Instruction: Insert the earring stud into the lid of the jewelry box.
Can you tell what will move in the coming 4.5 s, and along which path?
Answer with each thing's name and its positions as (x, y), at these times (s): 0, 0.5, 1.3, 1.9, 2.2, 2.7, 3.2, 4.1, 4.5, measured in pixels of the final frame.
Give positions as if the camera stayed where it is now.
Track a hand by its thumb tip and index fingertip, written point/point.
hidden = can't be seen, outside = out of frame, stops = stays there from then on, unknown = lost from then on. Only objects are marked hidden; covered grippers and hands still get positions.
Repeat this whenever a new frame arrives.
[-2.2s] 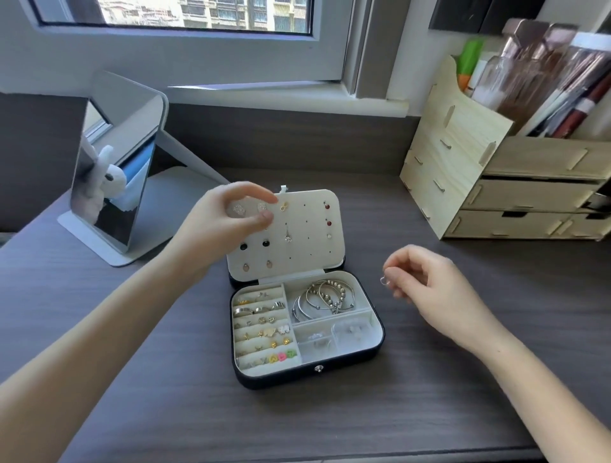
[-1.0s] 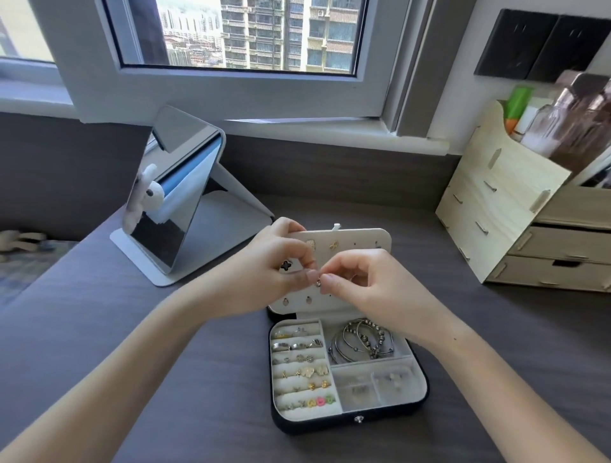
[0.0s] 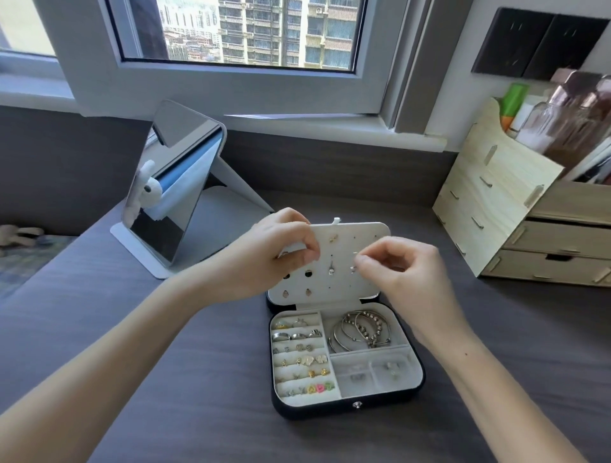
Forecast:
black clover stud earring: hidden hidden hidden hidden hidden hidden (316, 241) (316, 274) (311, 271)
left hand: (316, 252)/(319, 257) (294, 232)/(310, 217) (292, 233)/(313, 216) (282, 236)/(303, 219) (282, 236)/(302, 219) (337, 248)/(327, 250) (315, 246)/(312, 249) (309, 256)/(307, 263) (289, 236)/(291, 246)
right hand: (353, 259)/(352, 270) (357, 254)/(355, 263) (358, 251)/(357, 256) (413, 351)/(401, 337) (408, 342)/(402, 341) (362, 254)/(369, 271) (320, 237)/(315, 248) (316, 273)/(314, 269) (314, 261)/(318, 263)

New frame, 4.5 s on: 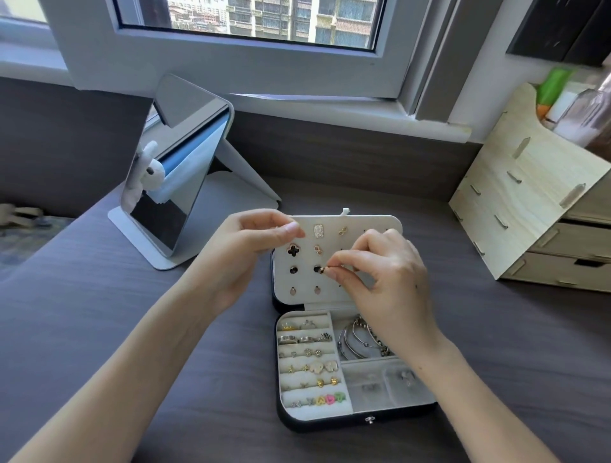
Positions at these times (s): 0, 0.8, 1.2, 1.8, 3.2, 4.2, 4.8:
black jewelry box: (346, 320) (345, 322) (346, 322) (342, 324) (349, 323) (341, 332) (341, 329)
black clover stud earring: (323, 270) (352, 262) (355, 262) (331, 260) (336, 262) (341, 279) (341, 278)
small gold stud earring: (318, 249) (318, 249) (318, 249) (317, 251) (321, 254) (323, 267) (323, 267)
left hand: (300, 232)/(303, 242) (282, 227)/(291, 233) (281, 227)/(289, 233) (286, 230)/(293, 237) (304, 250)/(318, 247) (229, 307)/(213, 317) (235, 273)/(226, 281)
right hand: (327, 260)/(330, 262) (356, 258)/(353, 261) (359, 260)/(359, 265) (312, 254)/(323, 261) (323, 257)/(326, 258) (329, 267)/(333, 273) (328, 267)/(332, 272)

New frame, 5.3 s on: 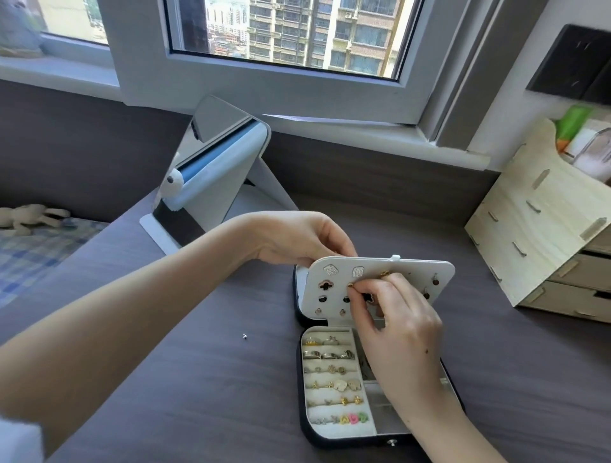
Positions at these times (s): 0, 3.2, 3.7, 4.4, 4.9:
small gold stud earring: (350, 285) (356, 307) (355, 306) hidden hidden
right hand: (356, 283)/(359, 290) (366, 295)/(366, 306) (365, 294)/(365, 305) (365, 298)/(366, 299) (322, 338)/(331, 343)

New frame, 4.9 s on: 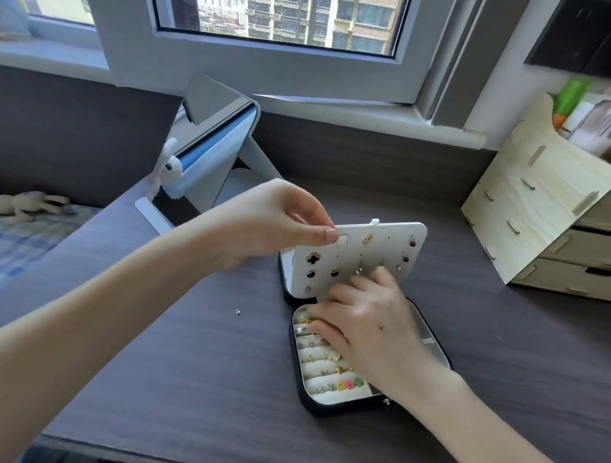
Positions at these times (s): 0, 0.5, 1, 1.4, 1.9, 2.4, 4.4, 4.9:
black clover stud earring: hidden hidden (392, 234) hidden hidden hidden (436, 290) (436, 281)
left hand: (342, 237)/(337, 241) (332, 215)/(327, 220) (354, 206)/(348, 211) (353, 205)/(348, 210) (350, 204)/(346, 209) (355, 207)/(353, 214) unknown
right hand: (311, 311)/(321, 317) (328, 284)/(335, 297) (399, 210)/(396, 238) (400, 210)/(398, 240) (393, 209)/(394, 242) (384, 220)/(387, 234) (407, 274)/(424, 277) (405, 264)/(422, 267)

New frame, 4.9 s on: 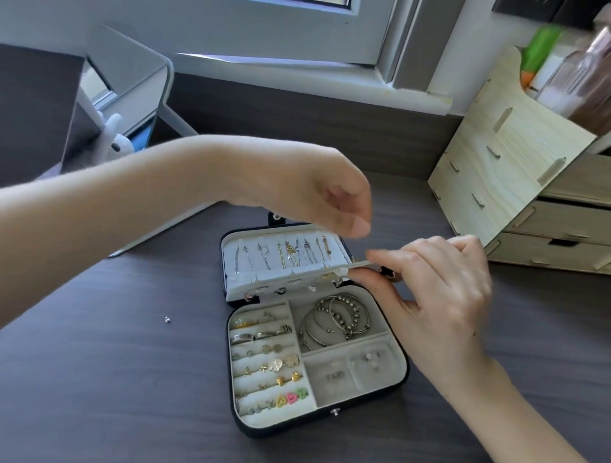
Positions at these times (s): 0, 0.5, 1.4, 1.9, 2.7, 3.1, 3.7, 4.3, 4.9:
black jewelry box: (310, 323) (304, 317) (295, 312) (296, 316) (290, 324) stops
black clover stud earring: (388, 273) (362, 223) (258, 252) (266, 255) (267, 280) hidden hidden hidden hidden
small metal earring back: (167, 319) (167, 319) (167, 319) (167, 319) hidden hidden (286, 278) hidden hidden
left hand: (379, 239)/(349, 238) (281, 208)/(286, 211) (233, 215)/(248, 202) (217, 227)/(246, 212) (195, 299)/(184, 306) (281, 254)/(272, 270) (292, 274)/(283, 292) (296, 286)/(290, 293) (242, 218)/(231, 219)
right hand: (353, 254)/(373, 256) (346, 224)/(346, 214) (268, 244)/(271, 241) (274, 242)/(295, 208) (278, 262)/(301, 242) (285, 284)/(309, 272) (287, 279)/(312, 271) (284, 280)/(310, 274) (283, 275)/(311, 252)

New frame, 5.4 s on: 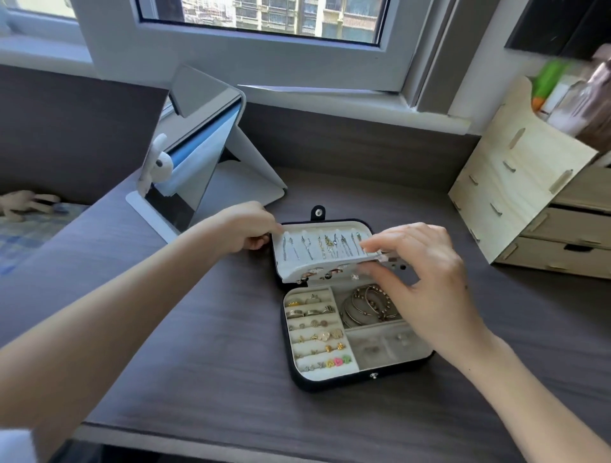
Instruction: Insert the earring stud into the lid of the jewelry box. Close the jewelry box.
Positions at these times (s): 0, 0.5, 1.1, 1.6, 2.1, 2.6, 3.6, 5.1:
black jewelry box: (347, 304) (349, 295) (350, 293) (350, 292) (355, 285) (356, 318) (352, 317) (369, 260)
left hand: (281, 233)/(278, 231) (299, 178)/(300, 201) (304, 194)/(303, 197) (303, 197)/(301, 197) (322, 195)/(324, 187) (321, 303)/(325, 275) (321, 356)/(342, 335) (321, 304)/(324, 234)
right hand: (358, 258)/(361, 242) (347, 191)/(338, 193) (347, 193)/(341, 196) (347, 188)/(345, 194) (370, 200)/(360, 195) (394, 290)/(377, 298) (357, 362)/(348, 306) (401, 302)/(412, 242)

